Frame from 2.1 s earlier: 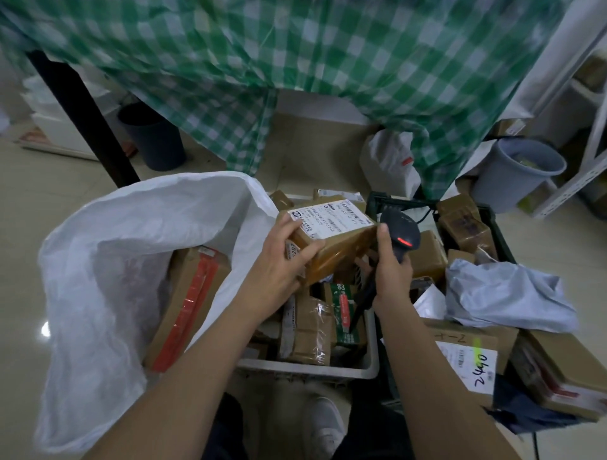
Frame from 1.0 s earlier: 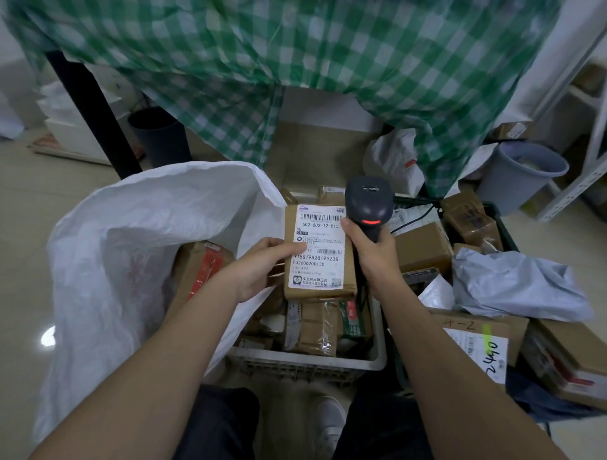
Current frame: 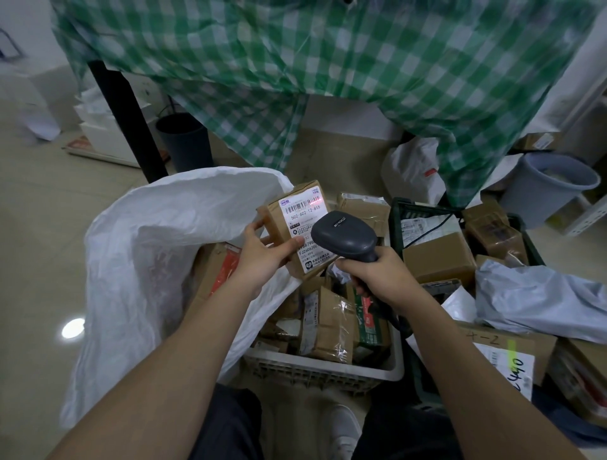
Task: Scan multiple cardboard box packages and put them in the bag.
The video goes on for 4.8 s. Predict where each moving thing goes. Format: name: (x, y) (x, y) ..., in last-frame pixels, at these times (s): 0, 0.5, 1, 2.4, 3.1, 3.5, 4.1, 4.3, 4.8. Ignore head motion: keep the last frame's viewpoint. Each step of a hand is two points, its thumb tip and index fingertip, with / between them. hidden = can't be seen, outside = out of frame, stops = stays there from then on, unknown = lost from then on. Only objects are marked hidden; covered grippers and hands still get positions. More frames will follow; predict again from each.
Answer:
black handheld barcode scanner: (345, 237) (347, 235) (349, 223) (352, 232) (397, 238) (409, 241) (419, 239) (434, 232) (389, 231)
small cardboard box with yellowish tape and white label: (299, 228) (298, 224) (214, 244) (207, 246) (216, 266) stops
flat cardboard box wrapped in clear tape: (329, 325) (329, 325) (329, 325) (329, 325) (329, 325) (330, 332) (330, 305) (334, 251) (324, 231)
left hand: (300, 237)/(266, 217) (296, 235)/(262, 214) (218, 248)/(178, 217) (225, 243)/(230, 228) (346, 300)/(349, 280) (331, 334)/(353, 291) (315, 310)/(345, 268) (337, 268)/(309, 226) (313, 223)/(308, 233)
right hand: (337, 262)/(350, 273) (338, 261)/(347, 267) (334, 245)/(341, 244) (339, 252)/(344, 256) (379, 258)/(385, 264) (392, 261)/(395, 267) (400, 258)/(402, 263) (412, 250)/(414, 254) (378, 257)/(384, 263)

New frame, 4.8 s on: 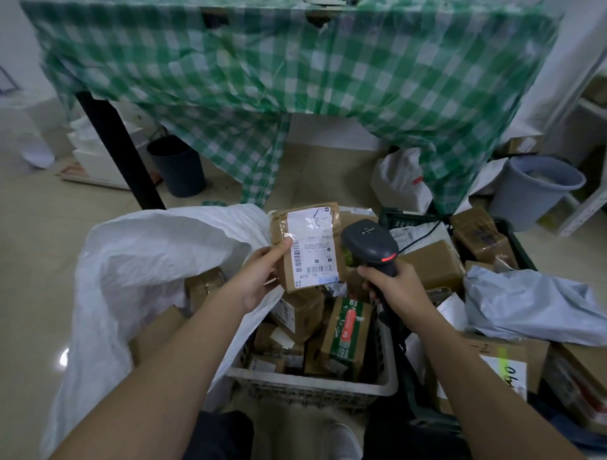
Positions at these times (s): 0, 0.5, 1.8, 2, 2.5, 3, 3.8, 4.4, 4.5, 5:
black handheld barcode scanner: (370, 244) (390, 229) (347, 259) (333, 268) (338, 262) (333, 227) (289, 222) (294, 243) (310, 248) (360, 252)
flat cardboard box wrapped in clear tape: (308, 247) (316, 302) (305, 250) (300, 247) (299, 248) (256, 235) (202, 241) (224, 265) stops
left hand: (294, 239)/(293, 249) (318, 271)/(313, 271) (280, 241)/(281, 246) (274, 237)/(278, 243) (272, 236)/(277, 243) (217, 223)/(228, 229) (205, 247)/(189, 239) (208, 255)/(203, 254) (221, 249)/(218, 245) (297, 322)/(331, 286)
right hand: (361, 270)/(367, 276) (357, 255)/(371, 243) (337, 291)/(344, 274) (332, 299)/(339, 289) (337, 293)/(346, 290) (318, 252)/(327, 246) (274, 239)/(282, 240) (284, 261)/(299, 257) (302, 265)/(314, 267) (352, 269)/(363, 278)

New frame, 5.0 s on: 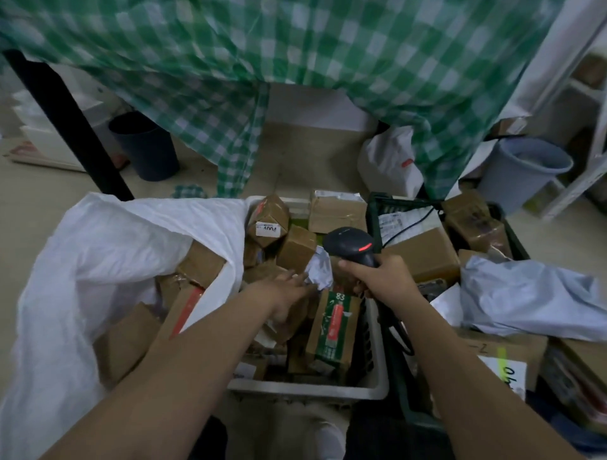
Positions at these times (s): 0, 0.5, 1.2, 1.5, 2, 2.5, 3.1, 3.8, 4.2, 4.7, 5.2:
black handheld barcode scanner: (349, 245) (370, 228) (352, 219) (334, 223) (321, 261) (323, 256) (267, 221) (227, 229) (226, 238) (344, 223) (379, 179)
taped cardboard box with large label marked 1: (285, 308) (314, 264) (303, 261) (294, 268) (278, 247) (279, 243) (116, 236) (153, 293) (146, 297) (150, 293) (150, 293)
left hand: (279, 323)/(317, 280) (315, 281)/(301, 231) (269, 223)/(262, 223) (259, 240)/(251, 240) (247, 228)/(235, 224) (247, 224)/(234, 219) (28, 229)/outside (141, 291)/(134, 280) (128, 288)/(136, 273) (250, 205)/(255, 192) (322, 186)/(313, 191)
right hand: (340, 264)/(353, 274) (361, 244)/(366, 254) (329, 245)/(341, 236) (320, 246)/(330, 245) (314, 290)/(323, 290) (317, 285)/(327, 284) (251, 246)/(266, 252) (219, 249)/(233, 257) (221, 260)/(229, 261) (324, 241)/(334, 251) (364, 192)/(370, 195)

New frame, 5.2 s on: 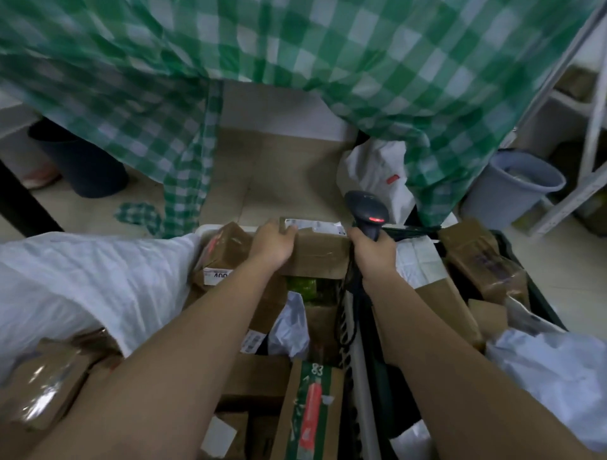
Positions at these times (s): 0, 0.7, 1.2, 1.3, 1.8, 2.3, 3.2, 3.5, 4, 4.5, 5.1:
black handheld barcode scanner: (367, 211) (399, 265) (268, 393) (257, 402) (265, 391) (257, 387) (172, 290) (178, 279) (226, 314) (305, 284) (319, 266)
light cardboard box with torn white label: (314, 248) (298, 262) (189, 353) (183, 359) (195, 348) (168, 363) (5, 286) (38, 304) (63, 310) stops
oblong cardboard box with blue and white label: (223, 256) (223, 256) (223, 256) (223, 256) (223, 256) (223, 256) (223, 256) (223, 256) (223, 256) (229, 256) (239, 251)
left hand: (293, 220)/(282, 224) (244, 238)/(247, 230) (120, 383)/(103, 331) (112, 389)/(95, 341) (127, 375)/(113, 323) (71, 416)/(79, 339) outside (50, 310)/(69, 300) (166, 372)/(177, 335) (208, 286)/(205, 268) (231, 261)/(228, 235)
right hand: (348, 228)/(355, 231) (359, 283)/(372, 277) (269, 448)/(284, 442) (260, 459)/(272, 440) (263, 443)/(278, 440) (250, 444)/(262, 404) (171, 326)/(174, 322) (174, 317)/(191, 310) (215, 355)/(229, 326) (292, 309)/(303, 309) (305, 289)/(312, 291)

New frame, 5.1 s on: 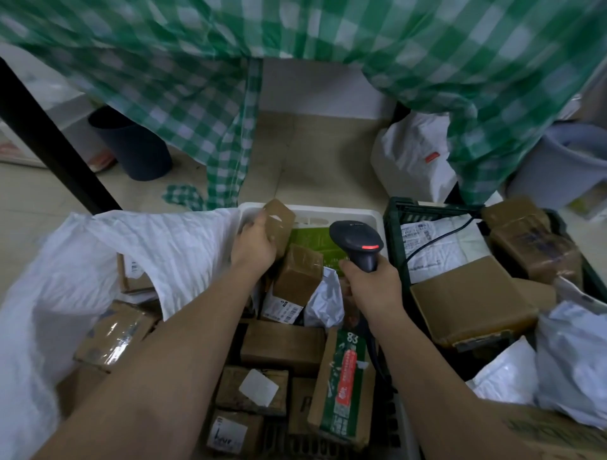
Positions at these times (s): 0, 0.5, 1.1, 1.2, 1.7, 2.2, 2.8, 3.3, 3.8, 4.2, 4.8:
black handheld barcode scanner: (357, 240) (358, 240) (380, 263) (392, 275) (405, 259) (388, 262) (295, 324) (285, 321) (275, 312) (217, 296) (223, 280)
oblong cardboard box with blue and white label: (275, 228) (257, 227) (271, 290) (259, 312) (251, 331) (245, 308) (172, 264) (158, 257) (138, 263) outside (123, 317)
left hand: (270, 236)/(267, 210) (274, 243)/(253, 224) (275, 311)/(224, 237) (253, 317)/(212, 257) (180, 304)/(208, 294) (167, 289)/(198, 267) (124, 285)/(105, 254) (117, 281)/(84, 250) (98, 290)/(61, 254) outside (100, 334)/(118, 316)
right hand: (342, 261)/(349, 263) (344, 262)/(351, 266) (348, 285)/(355, 295) (358, 307)/(367, 311) (355, 288)/(371, 265) (340, 281)/(363, 282) (289, 374)/(301, 364) (282, 370)/(292, 358) (276, 367)/(283, 359) (214, 349)/(238, 347) (219, 316)/(238, 324)

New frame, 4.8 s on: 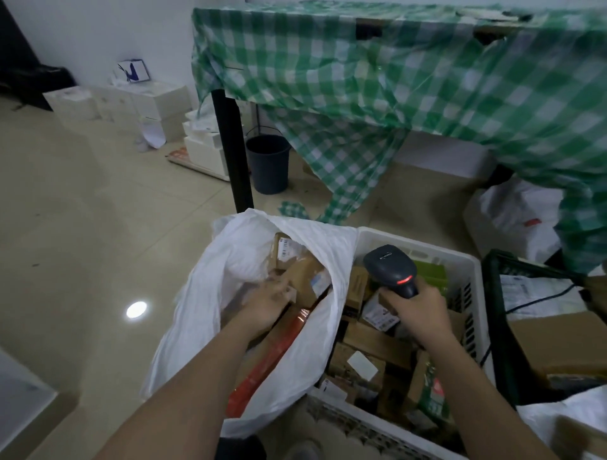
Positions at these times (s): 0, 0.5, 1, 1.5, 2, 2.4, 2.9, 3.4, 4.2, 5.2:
black handheld barcode scanner: (391, 268) (461, 292) (508, 291) (497, 288) (531, 285) (471, 288) (478, 292) (526, 289) (494, 267) (462, 283)
long narrow cardboard box with white label: (381, 311) (381, 311) (409, 297) (399, 295) (419, 295) (424, 344) (438, 357) (405, 273) (424, 260) (399, 249)
left hand: (287, 287)/(289, 280) (335, 270)/(343, 264) (432, 293)/(414, 264) (425, 281)/(403, 255) (399, 243)/(366, 230) (416, 253)/(379, 248) (432, 274)/(401, 261) (368, 248)/(338, 233) (381, 283)/(350, 261) (365, 275)/(330, 249)
right hand: (384, 290)/(395, 298) (451, 316)/(462, 330) (484, 306)/(494, 317) (477, 304)/(485, 315) (498, 302)/(506, 306) (443, 327)/(453, 308) (451, 335)/(455, 319) (499, 305)/(509, 305) (467, 282)/(481, 275) (452, 308)/(458, 314)

